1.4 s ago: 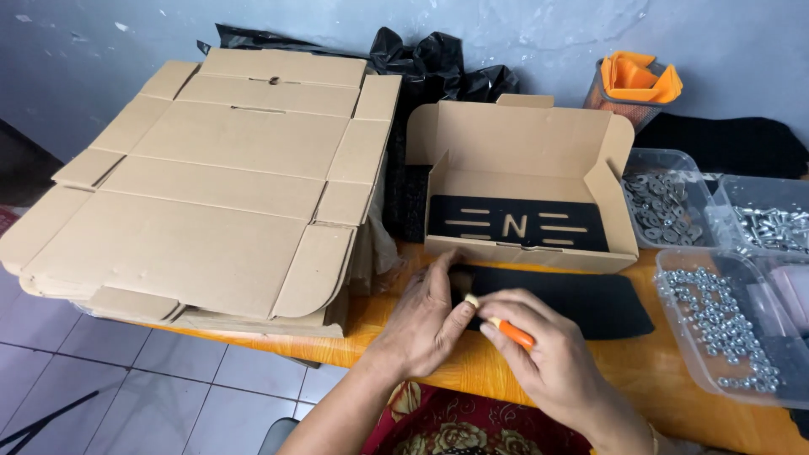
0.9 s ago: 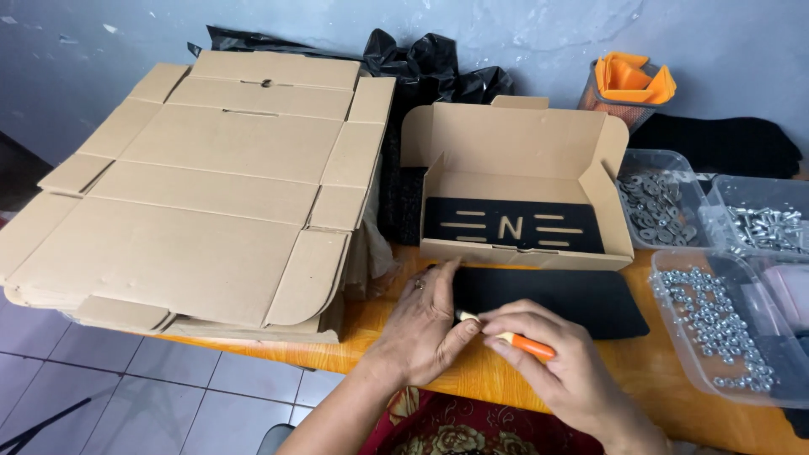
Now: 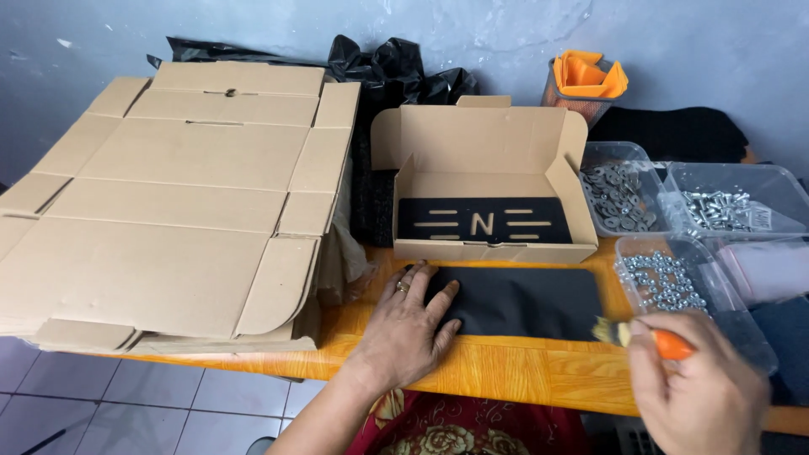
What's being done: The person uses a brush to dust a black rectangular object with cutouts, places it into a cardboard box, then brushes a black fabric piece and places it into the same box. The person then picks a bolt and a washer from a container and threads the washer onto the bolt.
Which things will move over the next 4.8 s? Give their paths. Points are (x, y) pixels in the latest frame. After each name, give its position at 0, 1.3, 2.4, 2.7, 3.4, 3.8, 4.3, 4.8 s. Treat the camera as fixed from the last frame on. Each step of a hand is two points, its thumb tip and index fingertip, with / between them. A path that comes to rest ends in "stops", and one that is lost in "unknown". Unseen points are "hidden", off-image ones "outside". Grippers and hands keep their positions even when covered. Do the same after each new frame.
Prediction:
paintbrush with orange and cream handle: (636, 335) (622, 344) (616, 348) (564, 327) (690, 399) (573, 316) (597, 328) (549, 345)
left hand: (458, 323)/(454, 284) (451, 323)/(454, 289) (446, 307)/(433, 282) (448, 307)/(429, 271) (435, 318)/(434, 273) (436, 316)/(434, 274) (433, 314)/(432, 273) (429, 318)/(425, 272)
right hand: (634, 327)/(634, 322) (619, 357)/(615, 346) (618, 355)/(613, 339) (567, 335)/(565, 322) (678, 370)/(677, 370) (573, 339)/(567, 326) (593, 335)/(594, 324) (557, 345)/(556, 345)

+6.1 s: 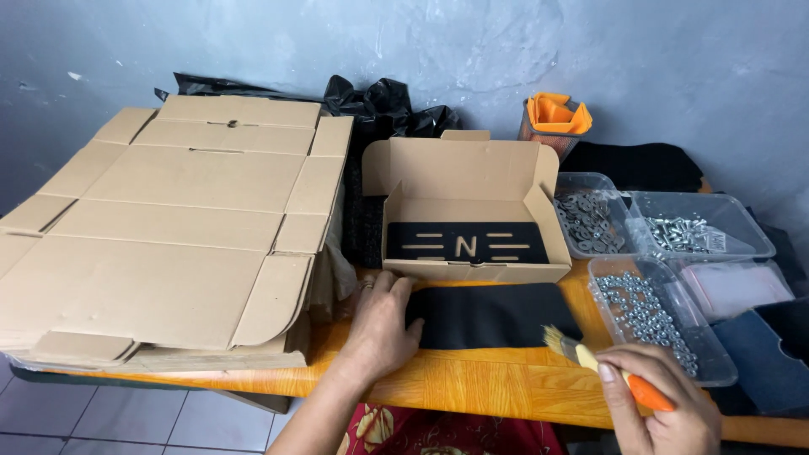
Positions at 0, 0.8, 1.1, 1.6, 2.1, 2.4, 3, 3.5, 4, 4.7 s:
paintbrush with orange and cream handle: (597, 363) (676, 401) (594, 402) (679, 385) (494, 337) (595, 338) (559, 331) (550, 327) (446, 339) (590, 322)
black fabric piece: (480, 316) (484, 323) (493, 293) (487, 317) (503, 311) (490, 318) (483, 325) (488, 320) (491, 317) (483, 324)
left hand: (419, 323)/(414, 291) (414, 354)/(428, 358) (413, 339)/(427, 322) (418, 333)/(427, 339) (457, 337)/(449, 308) (455, 340)/(445, 327) (437, 324)/(417, 290) (395, 307)/(403, 296) (405, 311)/(410, 304) (405, 311)/(419, 300)
right hand: (608, 362)/(597, 359) (720, 425)/(699, 406) (610, 414)/(599, 399) (692, 408)/(692, 386) (504, 352)/(500, 338) (587, 335)/(587, 329) (558, 341)/(558, 332) (550, 344)/(547, 329) (451, 361)/(447, 342) (590, 340)/(589, 320)

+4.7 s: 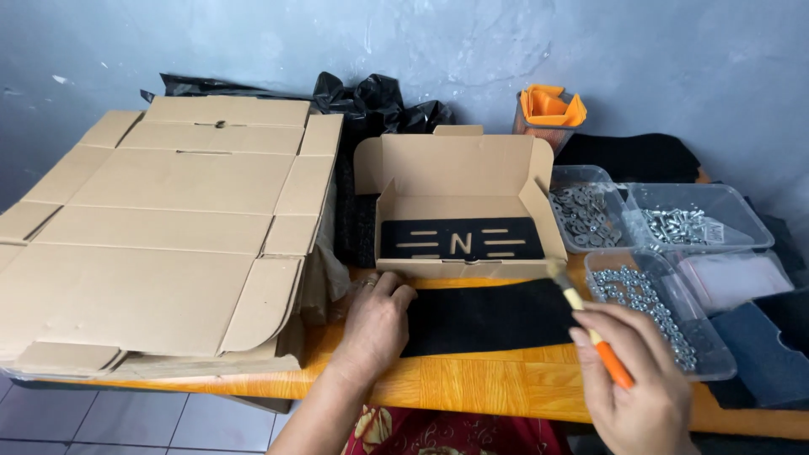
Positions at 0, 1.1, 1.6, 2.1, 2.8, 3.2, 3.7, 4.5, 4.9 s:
paintbrush with orange and cream handle: (583, 315) (590, 338) (433, 355) (609, 374) (562, 329) (444, 372) (613, 341) (504, 336) (606, 314)
left hand: (399, 307)/(413, 296) (399, 308)/(412, 300) (406, 307)/(416, 300) (399, 310)/(421, 287) (396, 309)/(422, 297) (397, 308)/(421, 296) (393, 314)/(420, 299) (418, 316)/(420, 303) (412, 321)/(422, 286)
right hand: (583, 333)/(582, 313) (575, 345)/(579, 340) (436, 380)/(430, 362) (599, 371)/(603, 362) (552, 344)/(554, 335) (454, 403)/(443, 386) (606, 362)/(603, 344) (509, 364)/(504, 341) (592, 318)/(597, 315)

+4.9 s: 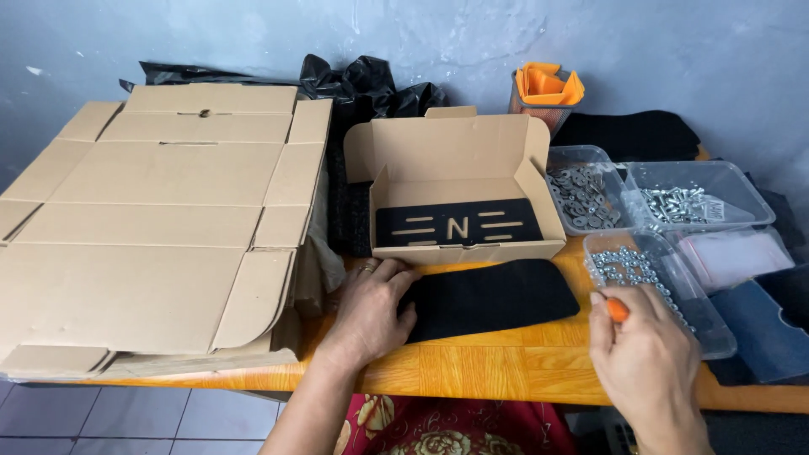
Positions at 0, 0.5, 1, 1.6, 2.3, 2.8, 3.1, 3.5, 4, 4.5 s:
paintbrush with orange and cream handle: (605, 297) (634, 339) (660, 369) (633, 366) (562, 364) (589, 332) (615, 360) (608, 332) (529, 324) (450, 316)
black fabric piece: (477, 300) (488, 297) (498, 336) (497, 319) (461, 325) (486, 314) (502, 303) (501, 312) (497, 320) (524, 309)
left hand: (410, 310)/(419, 274) (405, 304)/(416, 289) (412, 338)/(428, 326) (425, 330)/(437, 317) (428, 338)/(436, 319) (481, 379)/(449, 324) (506, 375)/(507, 314) (465, 324)/(473, 310) (470, 340)/(437, 270) (471, 346)/(431, 266)
right hand: (592, 302)/(597, 298) (642, 336)/(641, 328) (675, 370)/(669, 362) (623, 375)/(624, 364) (567, 403)/(566, 380) (600, 356)/(598, 339) (625, 406)/(626, 379) (591, 341)/(600, 339) (518, 327)/(525, 328) (458, 319)/(454, 312)

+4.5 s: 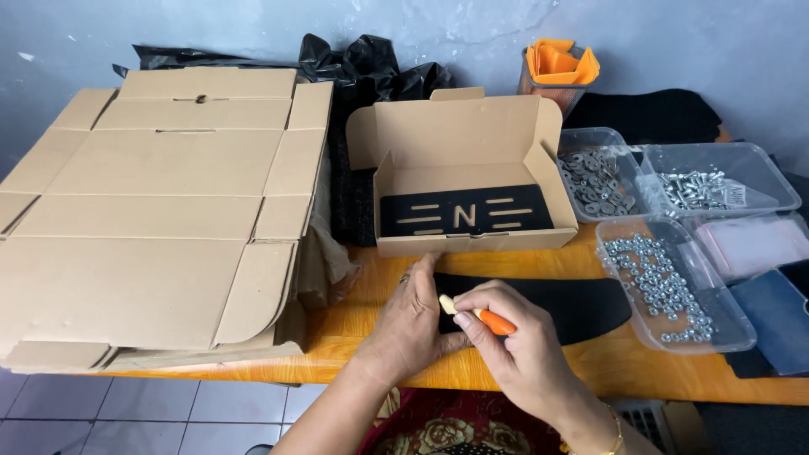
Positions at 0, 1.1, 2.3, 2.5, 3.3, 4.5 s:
paintbrush with orange and cream handle: (458, 308) (625, 348) (635, 349) (525, 332) (626, 312) (595, 368)
black fabric piece: (533, 300) (511, 317) (480, 303) (473, 303) (481, 304) (496, 306)
left hand: (479, 337)/(438, 255) (476, 353)/(450, 291) (481, 350)/(475, 296) (481, 348)/(475, 294) (477, 345)/(475, 297) (438, 324)/(466, 315)
right hand: (466, 311)/(462, 305) (636, 338)/(643, 340) (644, 365)/(642, 356) (539, 357)/(536, 346) (618, 319)/(625, 311) (540, 367)/(556, 291)

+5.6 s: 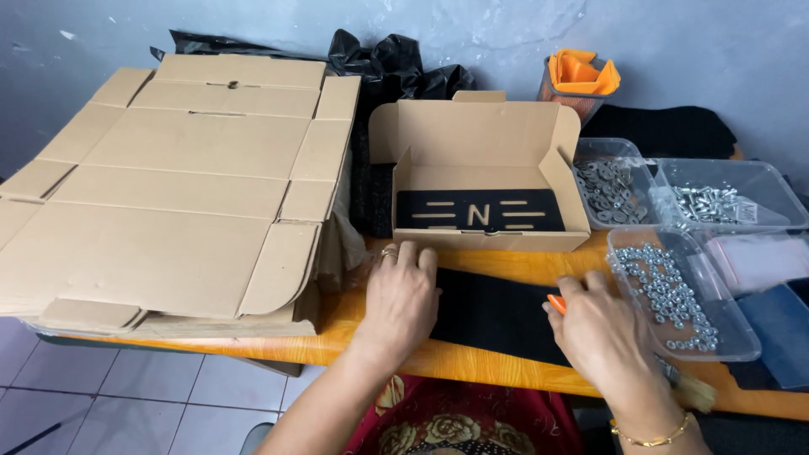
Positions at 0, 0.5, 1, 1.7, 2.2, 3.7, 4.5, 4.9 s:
paintbrush with orange and cream handle: (628, 351) (582, 336) (656, 364) (587, 339) (525, 331) (702, 427) (587, 361) (740, 328)
black fabric piece: (490, 312) (499, 323) (504, 327) (494, 325) (492, 332) (509, 331) (499, 320) (496, 316)
left hand: (437, 293)/(426, 268) (463, 314)/(470, 277) (460, 320)/(464, 278) (459, 326)/(439, 284) (426, 292)/(441, 289) (418, 291)/(439, 290) (412, 286)/(433, 278) (416, 281)/(427, 264)
right hand: (550, 315)/(564, 289) (608, 331)/(578, 307) (649, 339)/(660, 357) (581, 357)/(591, 350) (512, 350)/(520, 340) (669, 404)/(687, 428) (582, 391)/(587, 370) (737, 359)/(730, 328)

